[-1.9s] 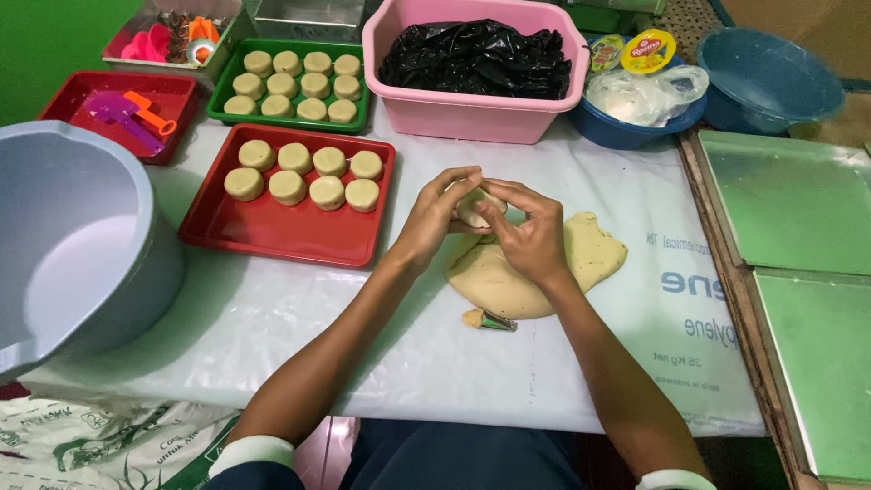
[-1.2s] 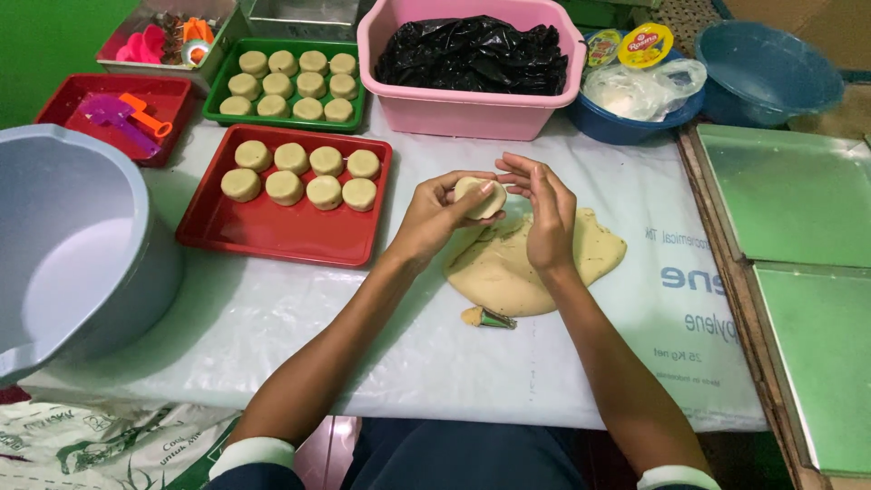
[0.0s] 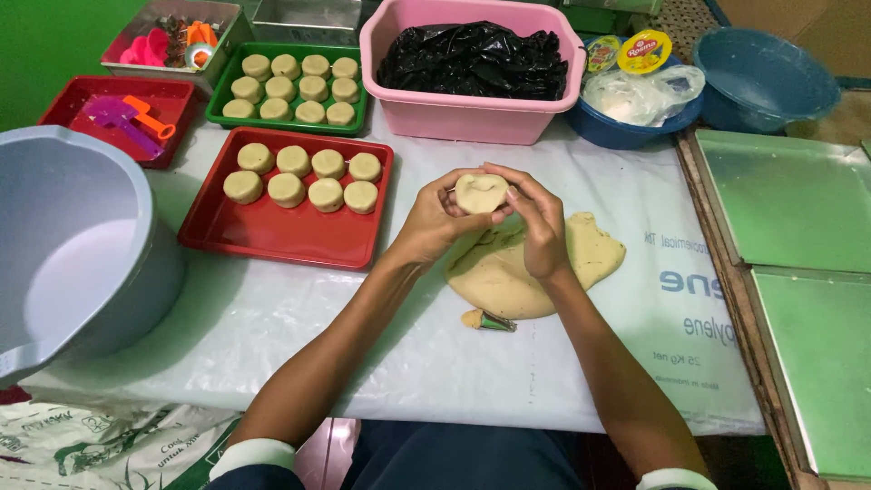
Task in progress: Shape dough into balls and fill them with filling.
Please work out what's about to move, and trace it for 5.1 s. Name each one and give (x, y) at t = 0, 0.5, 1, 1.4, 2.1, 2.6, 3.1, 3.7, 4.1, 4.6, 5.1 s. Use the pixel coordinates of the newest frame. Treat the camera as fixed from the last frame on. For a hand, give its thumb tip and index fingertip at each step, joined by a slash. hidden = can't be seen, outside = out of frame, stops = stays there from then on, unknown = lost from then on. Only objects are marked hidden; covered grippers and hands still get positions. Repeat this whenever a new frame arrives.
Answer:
small round dough piece: (480, 193) (479, 192) (478, 193) (478, 190) (465, 191) (457, 204) (436, 217) (444, 218) (447, 223) (477, 198) (473, 197)
left hand: (499, 220)/(486, 174) (496, 202)/(492, 177) (468, 165)/(488, 175) (473, 174)/(487, 168) (488, 187)/(492, 181) (485, 183)/(481, 195) (428, 156)/(445, 218) (422, 159)/(461, 209) (406, 161)/(471, 181) (498, 202)/(497, 212) (495, 199)/(488, 210)
right hand: (509, 188)/(485, 163) (509, 190)/(484, 168) (504, 195)/(489, 160) (482, 206)/(486, 159) (486, 221)/(486, 173) (505, 201)/(506, 168) (495, 204)/(485, 189) (459, 232)/(468, 187) (431, 257)/(443, 184) (474, 211)/(486, 175) (484, 222)/(488, 157)

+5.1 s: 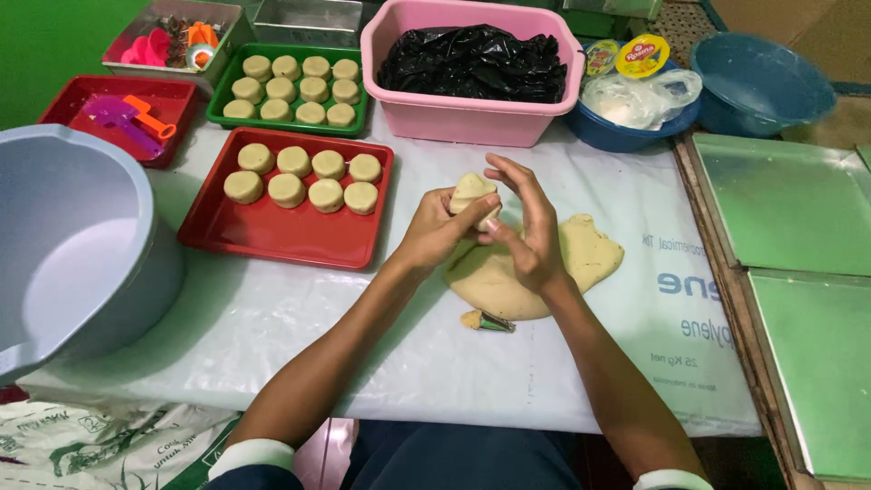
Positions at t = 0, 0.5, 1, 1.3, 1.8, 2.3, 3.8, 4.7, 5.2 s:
small round dough piece: (474, 199) (464, 208) (536, 221) (471, 250) (486, 223) (508, 240) (522, 250) (455, 233) (486, 240)
left hand: (495, 201)/(488, 211) (489, 197)/(482, 219) (458, 172)/(523, 227) (420, 166)/(494, 161) (439, 188)/(498, 161) (490, 252)/(510, 167) (533, 315)/(525, 178) (440, 190)/(436, 131) (512, 301)/(515, 171)
right hand: (485, 223)/(489, 159) (489, 212)/(485, 167) (518, 188)/(508, 212) (442, 233)/(442, 226) (495, 195)/(498, 145) (500, 226)/(516, 151) (552, 198)/(529, 152) (463, 230)/(461, 185) (532, 212)/(518, 174)

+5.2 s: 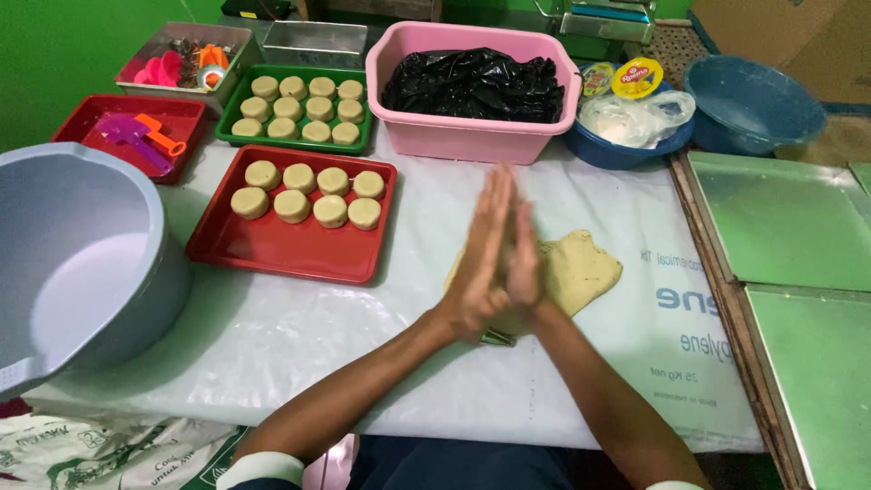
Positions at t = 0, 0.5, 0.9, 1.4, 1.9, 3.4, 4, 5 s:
small round dough piece: (479, 250) (509, 256) (458, 246) hidden hidden (469, 245) (481, 221) (488, 229)
left hand: (504, 309)/(505, 184) (523, 276)/(503, 198) (450, 202)/(436, 128) (537, 267)/(502, 182) (534, 298)/(518, 185) (461, 204)/(451, 145) (500, 214)/(477, 175) (497, 241)/(484, 182)
right hand: (523, 223)/(510, 187) (581, 211)/(534, 150) (478, 235)/(445, 201) (525, 207)/(478, 195) (554, 193)/(516, 172) (497, 228)/(456, 199) (525, 206)/(527, 157) (477, 238)/(479, 209)

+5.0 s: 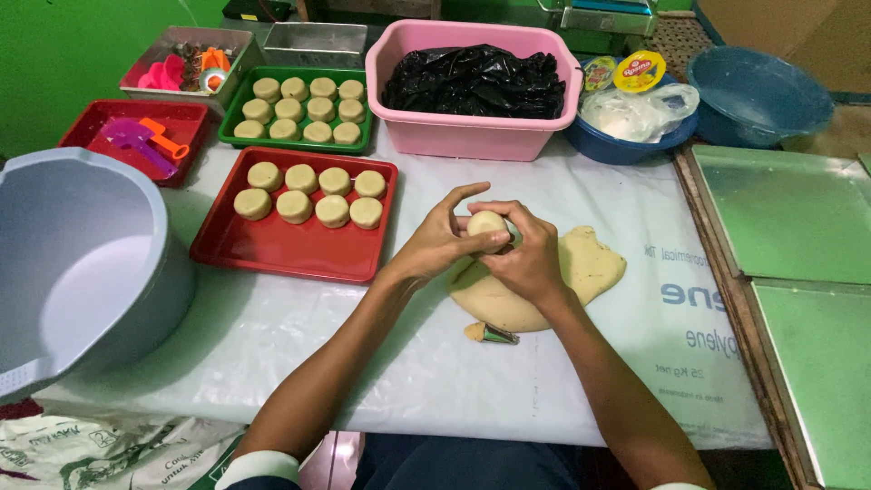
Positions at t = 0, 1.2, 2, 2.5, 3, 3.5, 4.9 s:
right hand: (476, 238)/(477, 209) (470, 244)/(479, 220) (466, 248)/(469, 224) (465, 242)/(469, 212) (469, 254)/(464, 224) (462, 250)/(466, 209) (461, 251)/(462, 216)

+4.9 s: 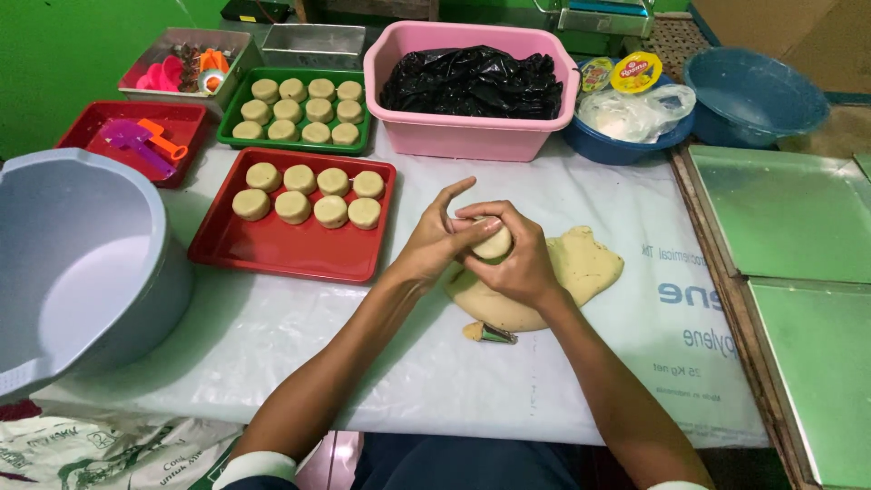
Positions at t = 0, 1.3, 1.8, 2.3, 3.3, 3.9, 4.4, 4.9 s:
small round dough piece: (491, 238) (487, 239) (496, 236) (475, 215) (481, 214) (489, 228) (481, 237) (493, 196)
left hand: (489, 227)/(469, 181) (496, 251)/(474, 177) (499, 245)/(477, 179) (479, 203)/(480, 185) (479, 206)/(472, 191) (498, 244)/(498, 233) (486, 239)/(480, 209) (444, 236)/(452, 224)
right hand: (461, 252)/(462, 218) (464, 253)/(466, 214) (465, 239)/(476, 221) (515, 210)/(500, 185) (473, 236)/(481, 190) (463, 246)/(471, 203) (456, 260)/(459, 201) (476, 199)/(479, 183)

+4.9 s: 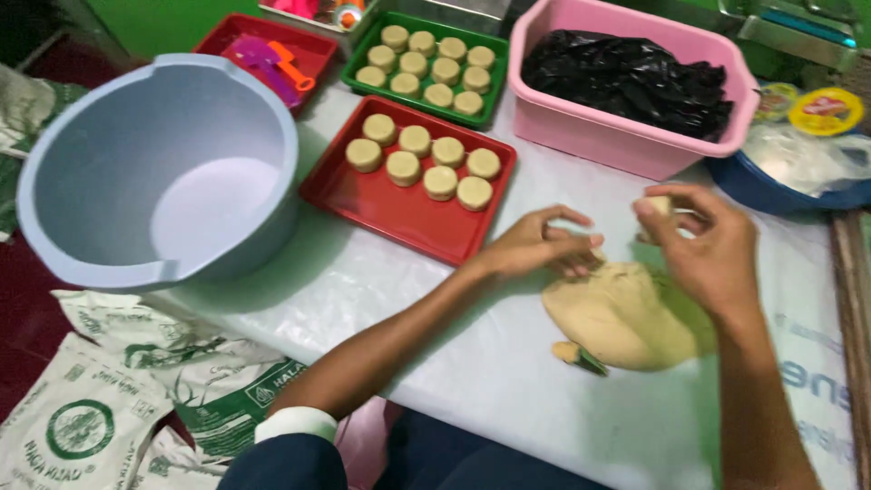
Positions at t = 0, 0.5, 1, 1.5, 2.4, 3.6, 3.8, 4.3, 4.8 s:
small round dough piece: (657, 214) (424, 198) (345, 184) (355, 184) stops
small oblong dough chunk: hidden hidden hidden hidden hidden hidden hidden (867, 311) (708, 246)
left hand: (593, 241)/(591, 228) (593, 301)/(615, 291) (617, 308)/(620, 293) (629, 324)/(607, 297) (759, 366)/(738, 272) (751, 353)/(744, 291) (769, 346)/(740, 297) (773, 311)/(734, 263) (751, 255)/(747, 253)
right hand: (641, 212)/(649, 195) (414, 223)/(416, 183) (361, 208)/(353, 167) (509, 194)/(494, 167) (738, 278)/(742, 285) (796, 246)/(774, 310) (829, 249)/(786, 307) outside (716, 267)/(724, 234)

